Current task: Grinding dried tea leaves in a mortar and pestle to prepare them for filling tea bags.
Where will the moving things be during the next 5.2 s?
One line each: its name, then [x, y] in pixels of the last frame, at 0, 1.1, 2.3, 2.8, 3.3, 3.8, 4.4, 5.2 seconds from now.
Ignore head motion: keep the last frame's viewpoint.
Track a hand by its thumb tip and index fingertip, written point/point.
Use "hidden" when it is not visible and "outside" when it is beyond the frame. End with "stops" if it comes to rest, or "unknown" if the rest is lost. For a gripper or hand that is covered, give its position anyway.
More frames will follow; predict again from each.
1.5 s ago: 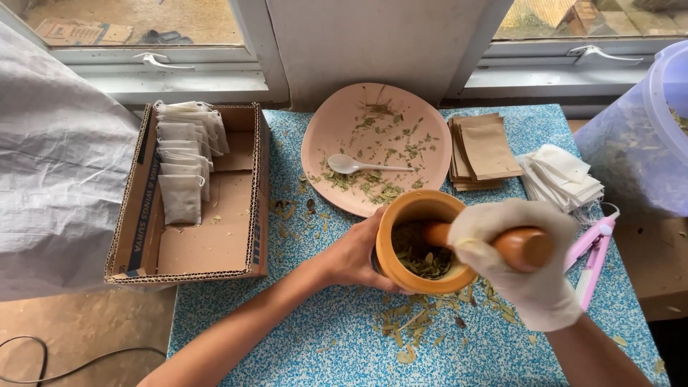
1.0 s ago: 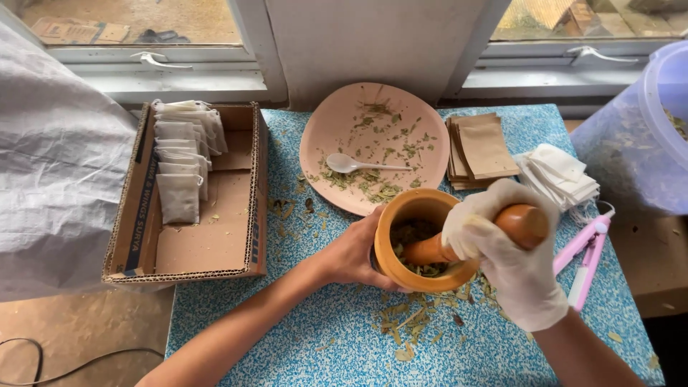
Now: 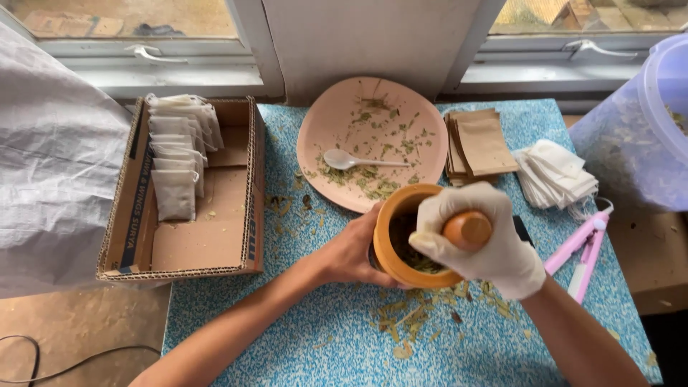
wooden pestle: [456, 236] [447, 234] [454, 225] [472, 242] [460, 241] [459, 238] [462, 262] [454, 237]
right hand: [408, 236]/[431, 247] [421, 241]/[440, 245] [424, 222]/[440, 224] [434, 256]/[456, 260] [417, 260]/[441, 263] [419, 258]/[437, 259] [420, 305]/[450, 292] [407, 258]/[431, 258]

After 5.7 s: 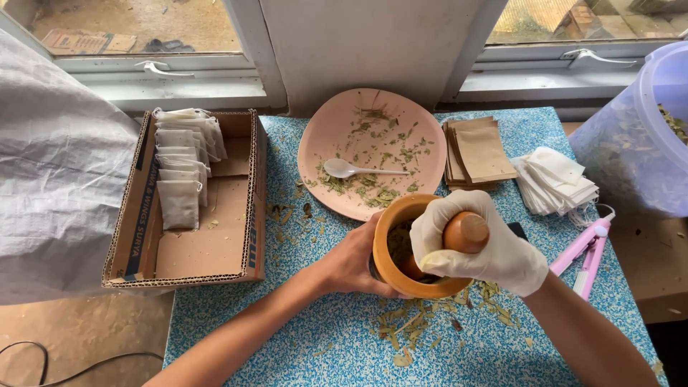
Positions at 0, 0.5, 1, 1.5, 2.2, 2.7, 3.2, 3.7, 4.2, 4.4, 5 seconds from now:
wooden pestle: [449, 243] [458, 256] [467, 259] [455, 238] [477, 249] [491, 267] [467, 228] [448, 235] [453, 237] [457, 257] [458, 246]
right hand: [410, 263]/[433, 262] [415, 289]/[447, 286] [424, 287]/[447, 282] [418, 236]/[438, 250] [435, 252]/[454, 263] [436, 275]/[460, 285] [437, 223]/[454, 246] [408, 233]/[429, 248] [408, 240]/[427, 250] [412, 274]/[437, 278] [416, 267]/[436, 268]

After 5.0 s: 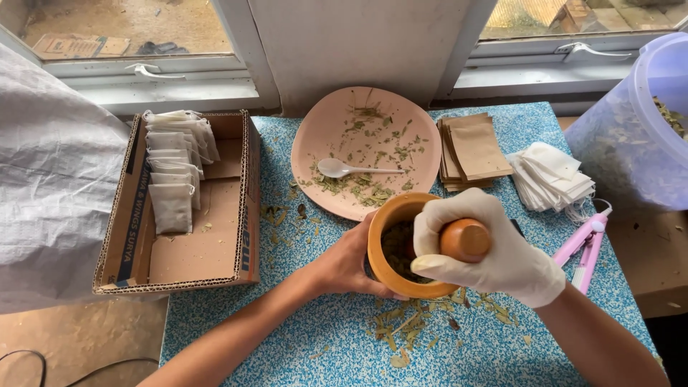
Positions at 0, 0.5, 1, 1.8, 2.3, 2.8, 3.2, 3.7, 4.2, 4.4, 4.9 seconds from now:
wooden pestle: [451, 242] [447, 234] [437, 248] [482, 256] [449, 222] [446, 227] [456, 230] [458, 264] [457, 252] [441, 260] [466, 264]
right hand: [410, 264]/[431, 264] [400, 245]/[423, 249] [391, 285]/[424, 280] [432, 275]/[457, 287] [424, 212]/[443, 220] [408, 238]/[426, 242] [427, 219]/[442, 227] [431, 281]/[443, 279] [428, 270]/[440, 267] [403, 274]/[420, 273] [423, 279]/[448, 280]

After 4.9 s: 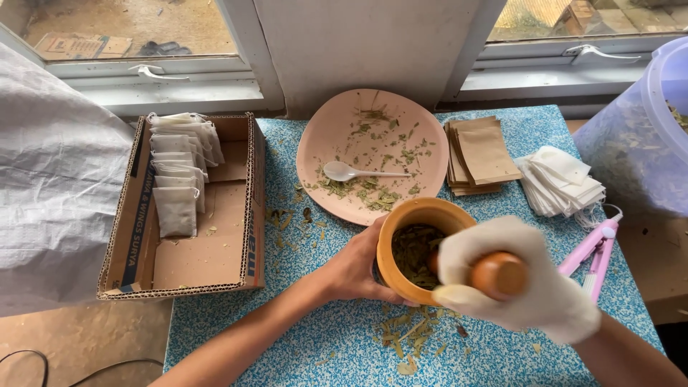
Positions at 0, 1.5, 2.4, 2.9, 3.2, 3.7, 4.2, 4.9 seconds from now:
wooden pestle: [479, 270] [470, 277] [458, 254] [457, 253] [513, 281] [457, 279] [478, 240] [449, 266]
right hand: [435, 285]/[461, 286] [425, 322]/[452, 307] [407, 262]/[432, 272] [413, 271]/[434, 266] [465, 307]/[496, 307] [406, 306]/[445, 316] [455, 241]/[472, 249] [423, 315]/[443, 300]

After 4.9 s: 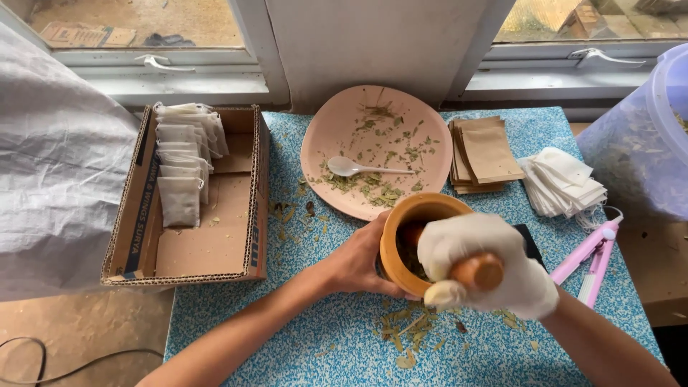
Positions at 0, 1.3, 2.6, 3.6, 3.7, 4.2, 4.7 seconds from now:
wooden pestle: [458, 258] [458, 244] [468, 241] [466, 240] [455, 246] [455, 253] [487, 273]
right hand: [431, 305]/[450, 292] [415, 252]/[433, 259] [425, 242]/[440, 256] [420, 253]/[443, 260] [409, 252]/[431, 263] [410, 273]/[431, 274] [439, 293]/[455, 287]

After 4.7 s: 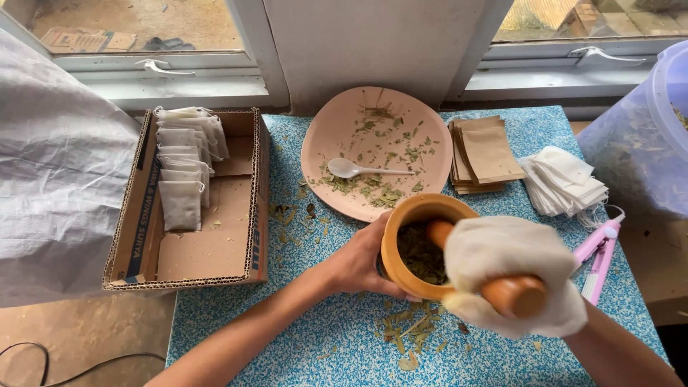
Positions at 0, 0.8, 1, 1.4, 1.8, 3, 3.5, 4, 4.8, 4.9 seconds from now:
wooden pestle: [487, 272] [465, 249] [473, 279] [482, 248] [470, 234] [470, 240] [465, 251] [462, 254] [486, 235] [466, 247]
right hand: [439, 293]/[456, 286] [417, 267]/[439, 271] [424, 332]/[455, 317] [435, 271]/[460, 274] [432, 251]/[448, 256] [423, 243]/[442, 254] [422, 271]/[446, 268] [412, 268]/[445, 277] [465, 220]/[475, 235] [432, 255]/[447, 264]

